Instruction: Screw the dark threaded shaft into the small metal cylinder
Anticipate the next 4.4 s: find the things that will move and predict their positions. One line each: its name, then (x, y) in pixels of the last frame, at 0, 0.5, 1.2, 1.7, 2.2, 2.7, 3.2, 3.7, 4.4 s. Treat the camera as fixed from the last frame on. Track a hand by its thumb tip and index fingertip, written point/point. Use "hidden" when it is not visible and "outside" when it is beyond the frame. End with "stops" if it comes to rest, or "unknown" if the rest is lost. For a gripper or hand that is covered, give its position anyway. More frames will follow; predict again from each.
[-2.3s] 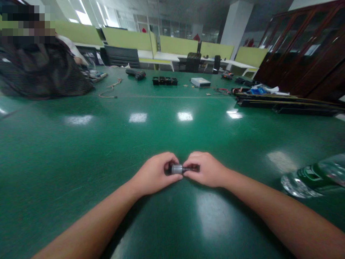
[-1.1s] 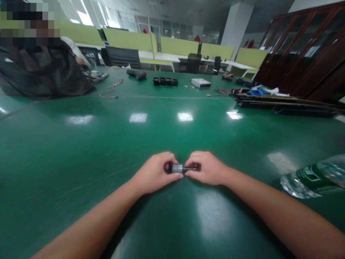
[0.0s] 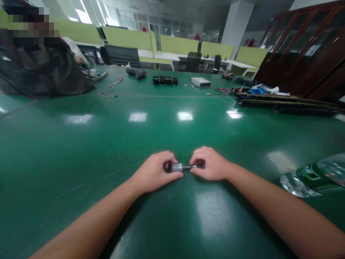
right hand: (192, 171)/(192, 169) (195, 170)/(195, 169) (200, 167)/(200, 166) (193, 173)/(182, 158) (187, 172)/(185, 170) (186, 174)/(185, 171) (187, 173)/(186, 171) (189, 173)/(187, 171) (192, 172)/(190, 171)

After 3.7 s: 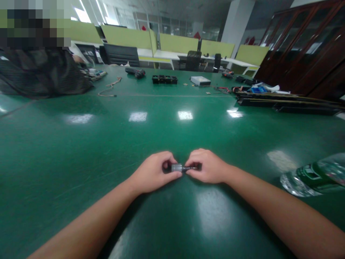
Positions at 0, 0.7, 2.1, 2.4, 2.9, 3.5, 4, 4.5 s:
right hand: (188, 172)/(186, 171) (191, 172)/(189, 171) (201, 163)/(200, 162) (196, 168)/(195, 167) (192, 172)/(184, 162) (187, 172)/(184, 169) stops

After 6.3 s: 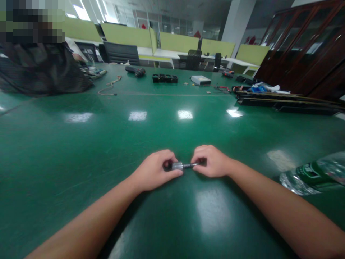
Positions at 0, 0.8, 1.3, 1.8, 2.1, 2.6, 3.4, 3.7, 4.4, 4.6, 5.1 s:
right hand: (195, 168)/(193, 168) (201, 164)/(199, 163) (194, 172)/(181, 158) (193, 170)/(185, 160) (193, 170)/(187, 164) (189, 171)/(186, 166) (187, 170)/(186, 168) (188, 170)/(186, 168) (191, 170)/(189, 169) (191, 170)/(189, 169) (193, 170)/(192, 168)

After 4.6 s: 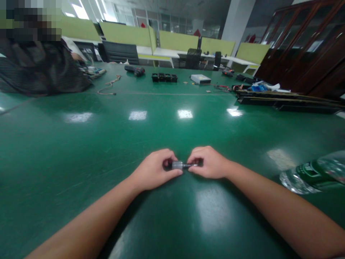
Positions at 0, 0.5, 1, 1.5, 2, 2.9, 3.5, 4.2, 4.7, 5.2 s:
right hand: (191, 170)/(189, 168) (193, 169)/(191, 167) (196, 167)/(195, 166) (200, 164)/(199, 163) (202, 164)/(200, 162) (192, 168)/(187, 165) (190, 169)/(187, 166) (187, 169)/(185, 168) (187, 169)/(185, 168) (190, 169)/(187, 168)

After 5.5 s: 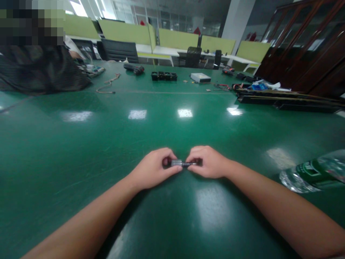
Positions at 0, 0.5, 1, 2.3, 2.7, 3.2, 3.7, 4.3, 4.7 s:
right hand: (190, 168)/(187, 167) (190, 169)/(188, 167) (192, 167)/(191, 165) (200, 164)/(199, 162) (195, 166)/(193, 164) (191, 171)/(180, 157) (193, 167)/(180, 157) (187, 170)/(181, 162) (185, 168)/(182, 165)

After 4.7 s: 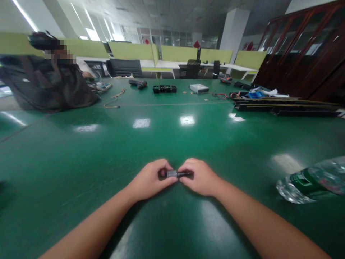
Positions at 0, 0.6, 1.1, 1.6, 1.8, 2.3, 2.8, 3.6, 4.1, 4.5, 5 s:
right hand: (181, 179)/(178, 176) (181, 178)/(178, 176) (183, 178)/(181, 177) (184, 179)/(182, 177) (183, 179)/(182, 177) (186, 178)/(185, 176) (189, 178)/(187, 177) (198, 175)/(195, 174) (192, 180)/(181, 167) (189, 177)/(182, 166) (185, 179)/(181, 173)

